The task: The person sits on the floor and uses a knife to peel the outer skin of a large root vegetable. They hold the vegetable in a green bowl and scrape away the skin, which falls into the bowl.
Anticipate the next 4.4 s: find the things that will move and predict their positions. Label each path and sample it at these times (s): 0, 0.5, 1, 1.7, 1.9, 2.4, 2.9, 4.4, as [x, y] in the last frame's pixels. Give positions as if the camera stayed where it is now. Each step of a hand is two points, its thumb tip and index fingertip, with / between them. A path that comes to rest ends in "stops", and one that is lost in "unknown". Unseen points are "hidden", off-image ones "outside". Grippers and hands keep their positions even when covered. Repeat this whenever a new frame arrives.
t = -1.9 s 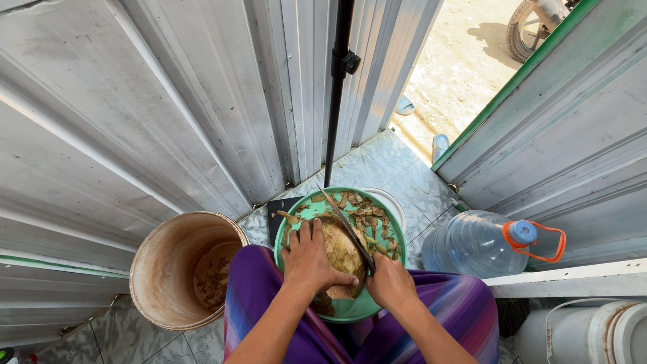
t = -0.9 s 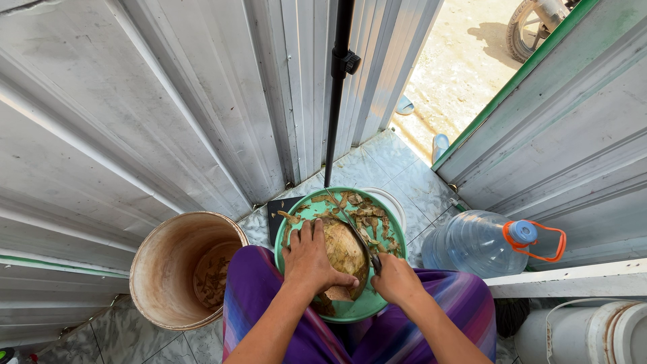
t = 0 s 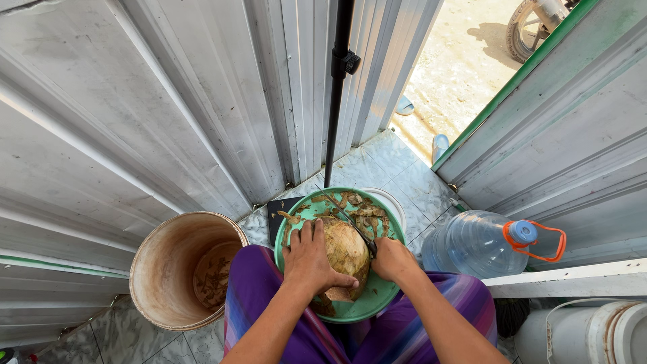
long knife with black handle: [355, 225] [349, 245] [340, 230] [350, 238] [352, 238] [354, 236] [355, 225] [333, 241]
right hand: [376, 261]/[376, 247] [371, 296]/[379, 289] [364, 277]/[371, 267] [373, 292]/[379, 281] [376, 290]/[381, 281] [374, 288]/[380, 277] [373, 272]/[378, 265] [370, 288]/[371, 282]

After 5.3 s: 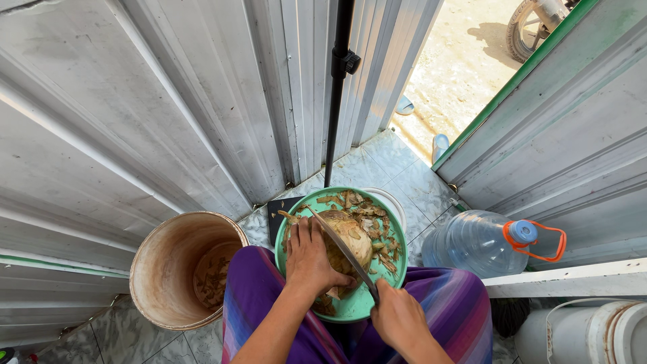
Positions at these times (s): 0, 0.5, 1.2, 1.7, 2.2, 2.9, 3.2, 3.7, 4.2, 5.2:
long knife with black handle: [347, 253] [337, 229] [358, 250] [357, 234] [355, 223] [367, 234] [371, 252] [331, 253] [328, 248] [341, 252]
left hand: [352, 289]/[311, 217] [351, 288]/[311, 216] [353, 288]/[311, 215] [353, 287]/[311, 215] [352, 288]/[311, 215] [351, 284]/[308, 216] [342, 291]/[304, 216] [347, 289]/[297, 220] [348, 291]/[301, 224] [347, 293]/[302, 221]
right hand: [377, 306]/[379, 288] [366, 276]/[371, 265] [380, 301]/[383, 290] [378, 285]/[383, 272] [373, 270]/[378, 261] [379, 277]/[383, 277] [375, 293]/[384, 282] [369, 307]/[371, 297] [372, 291]/[373, 283] [373, 306]/[377, 296]

